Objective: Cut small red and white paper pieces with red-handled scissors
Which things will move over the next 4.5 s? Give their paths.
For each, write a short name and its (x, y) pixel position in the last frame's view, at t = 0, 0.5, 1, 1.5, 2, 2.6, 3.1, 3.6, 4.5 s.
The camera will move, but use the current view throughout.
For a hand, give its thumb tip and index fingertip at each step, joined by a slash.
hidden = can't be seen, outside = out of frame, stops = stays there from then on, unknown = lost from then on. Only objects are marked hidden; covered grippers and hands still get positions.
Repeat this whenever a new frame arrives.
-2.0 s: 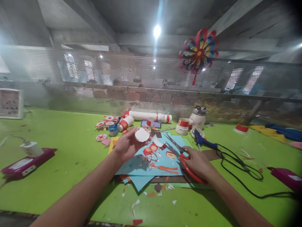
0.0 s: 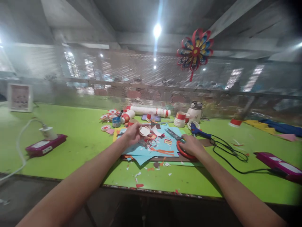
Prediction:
round white paper cup base: (144, 131) (144, 134) (141, 126) (126, 118) (119, 127) (107, 136) stops
left hand: (144, 125)/(150, 125) (149, 131)/(149, 131) (143, 123)/(143, 123) (129, 117)/(129, 113) (122, 126)/(123, 122) (111, 132)/(110, 131) (122, 121)/(122, 121) (145, 136)/(147, 134) (148, 140)/(146, 137)

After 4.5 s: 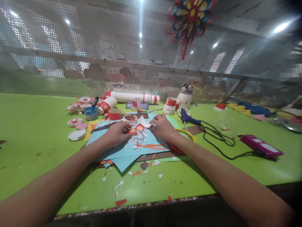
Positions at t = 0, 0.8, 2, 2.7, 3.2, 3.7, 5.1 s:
red-handled scissors: (174, 141) (174, 141) (174, 141) (174, 141) (174, 141) (171, 130) (157, 115)
red paper strip with white back: (144, 122) (145, 128) (141, 117) (146, 112) (128, 110) (118, 104) (118, 103)
left hand: (134, 135)/(131, 131) (136, 129)/(139, 123) (131, 115)/(135, 113) (147, 114)/(151, 118) (133, 114)/(133, 117) (125, 110)/(124, 109) (126, 111)/(129, 116)
right hand: (150, 125)/(148, 121) (155, 123)/(154, 121) (152, 121)/(154, 123) (155, 120)/(156, 123) (175, 129)/(174, 128) (176, 136)/(174, 132) (166, 131)/(160, 135)

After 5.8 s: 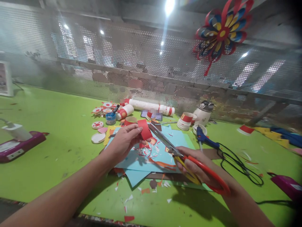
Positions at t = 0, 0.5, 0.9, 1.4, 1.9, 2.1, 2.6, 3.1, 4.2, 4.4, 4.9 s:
red-handled scissors: (179, 156) (178, 157) (175, 159) (172, 161) (167, 161) (167, 162) (169, 162) (168, 160) (183, 143) (190, 142) (187, 147)
red paper strip with white back: (143, 130) (145, 131) (147, 137) (146, 138) (144, 139) (144, 140) (146, 139) (145, 139) (154, 137) (161, 142) (163, 153)
left hand: (144, 129)/(145, 133) (146, 131)/(146, 135) (149, 137)/(150, 140) (147, 139)/(150, 141) (145, 137)/(145, 142) (144, 135)/(144, 141) (145, 139)/(149, 142) (146, 139)/(149, 143) (159, 141)/(154, 144) (163, 145)/(162, 153) (169, 157)/(164, 161)
right hand: (184, 161)/(173, 159) (184, 164)/(172, 160) (179, 170)/(168, 164) (175, 170)/(167, 158) (172, 172)/(165, 157) (171, 172)/(165, 159) (170, 174)/(164, 154) (172, 171)/(162, 156) (170, 147)/(170, 138) (169, 146)/(171, 135) (171, 158)/(166, 143)

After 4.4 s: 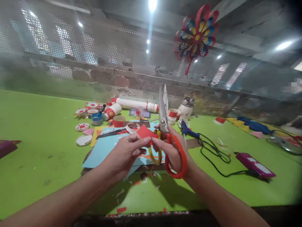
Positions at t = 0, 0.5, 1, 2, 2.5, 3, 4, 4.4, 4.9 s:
red-handled scissors: (165, 129) (161, 134) (164, 135) (167, 168) (168, 151) (168, 160) (165, 163) stops
red paper strip with white back: (146, 136) (149, 146) (117, 112) (119, 126) (126, 134) (134, 148) (136, 156) stops
left hand: (148, 138)/(148, 145) (154, 148)/(151, 152) (119, 112)/(122, 115) (125, 123)/(122, 124) (131, 128)/(131, 126) (137, 144)/(139, 147) (140, 150)/(144, 152) stops
right hand: (154, 138)/(155, 129) (155, 148)/(151, 136) (157, 142)/(157, 140) (165, 176)/(163, 169) (164, 160)/(164, 156) (167, 178)/(161, 161) (161, 179)/(159, 165) stops

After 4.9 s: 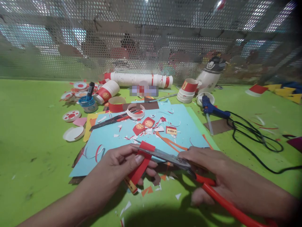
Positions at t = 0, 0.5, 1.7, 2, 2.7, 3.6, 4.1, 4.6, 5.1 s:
red-handled scissors: (190, 169) (191, 169) (192, 171) (193, 171) (192, 172) (192, 172) (192, 172) (193, 172) (197, 169)
red paper strip with white back: (141, 164) (141, 165) (141, 166) (141, 167) (141, 167) (141, 167) (141, 169) (139, 172) (142, 166)
left hand: (147, 155)/(153, 157) (148, 155)/(154, 157) (148, 156)/(155, 158) (148, 157)/(155, 158) (148, 157)/(155, 161) (148, 156)/(155, 161) (150, 156)/(156, 163) (147, 156)/(149, 163) (147, 155)/(152, 159)
right hand: (189, 205)/(177, 167) (189, 205)/(179, 169) (189, 202)/(178, 167) (189, 202)/(179, 168) (189, 201)/(178, 166) (189, 196)/(180, 171) (190, 192)/(185, 177) (189, 185)/(183, 174) (201, 182)/(182, 159)

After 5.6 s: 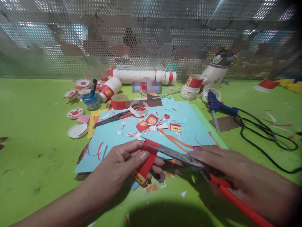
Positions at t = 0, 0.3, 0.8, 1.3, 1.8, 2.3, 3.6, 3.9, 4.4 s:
red paper strip with white back: (147, 161) (147, 161) (146, 161) (145, 162) (145, 163) (143, 167) (145, 158) stops
right hand: (206, 183)/(187, 159) (207, 180)/(187, 159) (205, 177)/(187, 163) (206, 177)/(191, 171) (206, 179)/(188, 169) (201, 175)/(187, 174) (204, 179)/(193, 175) (204, 180)/(189, 169) (203, 182)/(193, 174)

